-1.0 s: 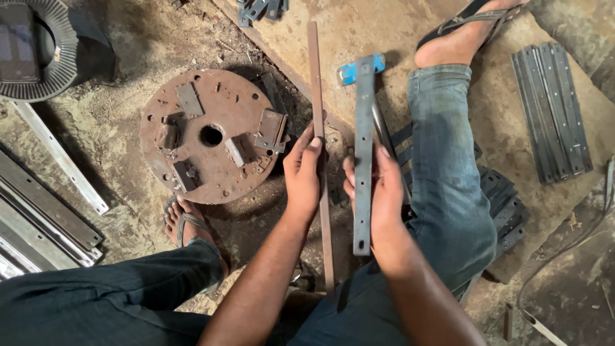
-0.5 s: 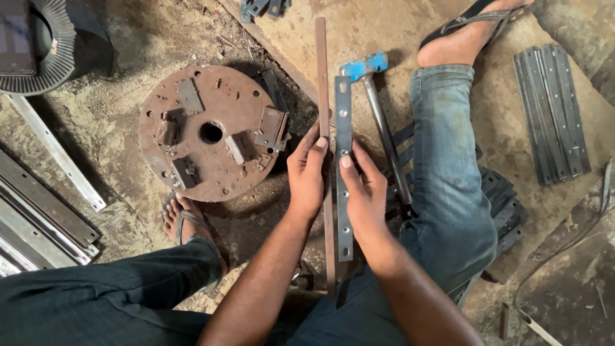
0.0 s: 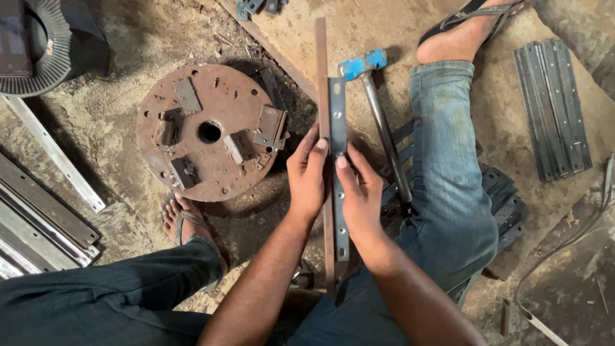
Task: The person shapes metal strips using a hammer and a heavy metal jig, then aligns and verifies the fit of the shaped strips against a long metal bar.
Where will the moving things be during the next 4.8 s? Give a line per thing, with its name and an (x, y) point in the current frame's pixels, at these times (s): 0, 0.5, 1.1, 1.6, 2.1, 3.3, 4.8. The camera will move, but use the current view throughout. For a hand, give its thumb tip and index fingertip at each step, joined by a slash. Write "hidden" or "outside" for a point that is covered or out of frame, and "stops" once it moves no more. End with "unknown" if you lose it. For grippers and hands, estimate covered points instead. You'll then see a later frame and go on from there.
gray perforated metal strip: (339, 169) (337, 170) (340, 169) (340, 163) (332, 159) (335, 164) (336, 135)
long rusty metal bar: (326, 156) (324, 154) (325, 154) (323, 156) (324, 154) (325, 155) (307, 197)
left hand: (322, 143)/(321, 123) (320, 142)/(319, 121) (321, 140)/(321, 121) (320, 139)/(317, 119) (322, 142)/(319, 119) (323, 137)/(320, 122) (321, 164)/(331, 175)
right hand: (340, 161)/(341, 141) (340, 165)/(340, 145) (342, 161)/(342, 142) (340, 163)/(346, 138) (330, 169)/(336, 142) (332, 168)/(340, 140) (379, 133)/(398, 126)

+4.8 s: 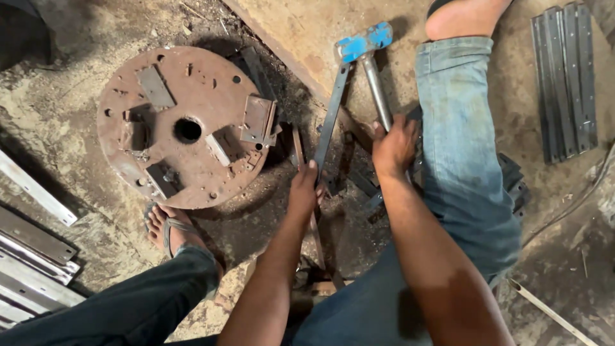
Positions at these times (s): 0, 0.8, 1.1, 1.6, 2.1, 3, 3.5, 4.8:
gray perforated metal strip: (327, 130) (319, 121) (323, 111) (319, 114) (328, 103) (339, 95) (332, 101) (320, 109)
blue-headed hammer with steel handle: (382, 108) (354, 117) (369, 105) (353, 101) (373, 143) (383, 119) (366, 95) (365, 118)
left hand: (311, 164)/(322, 175) (309, 145)/(315, 158) (310, 148)/(314, 161) (308, 148)/(312, 159) (315, 137)/(329, 145) (325, 142)/(325, 152) (323, 145)/(328, 158) (314, 139)/(324, 140)
right hand: (373, 126)/(394, 118) (357, 142)/(350, 159) (360, 128)/(355, 150) (356, 118)/(355, 124) (374, 139)/(359, 165) (371, 144)/(365, 153) (358, 117)/(355, 132) (343, 123)/(365, 102)

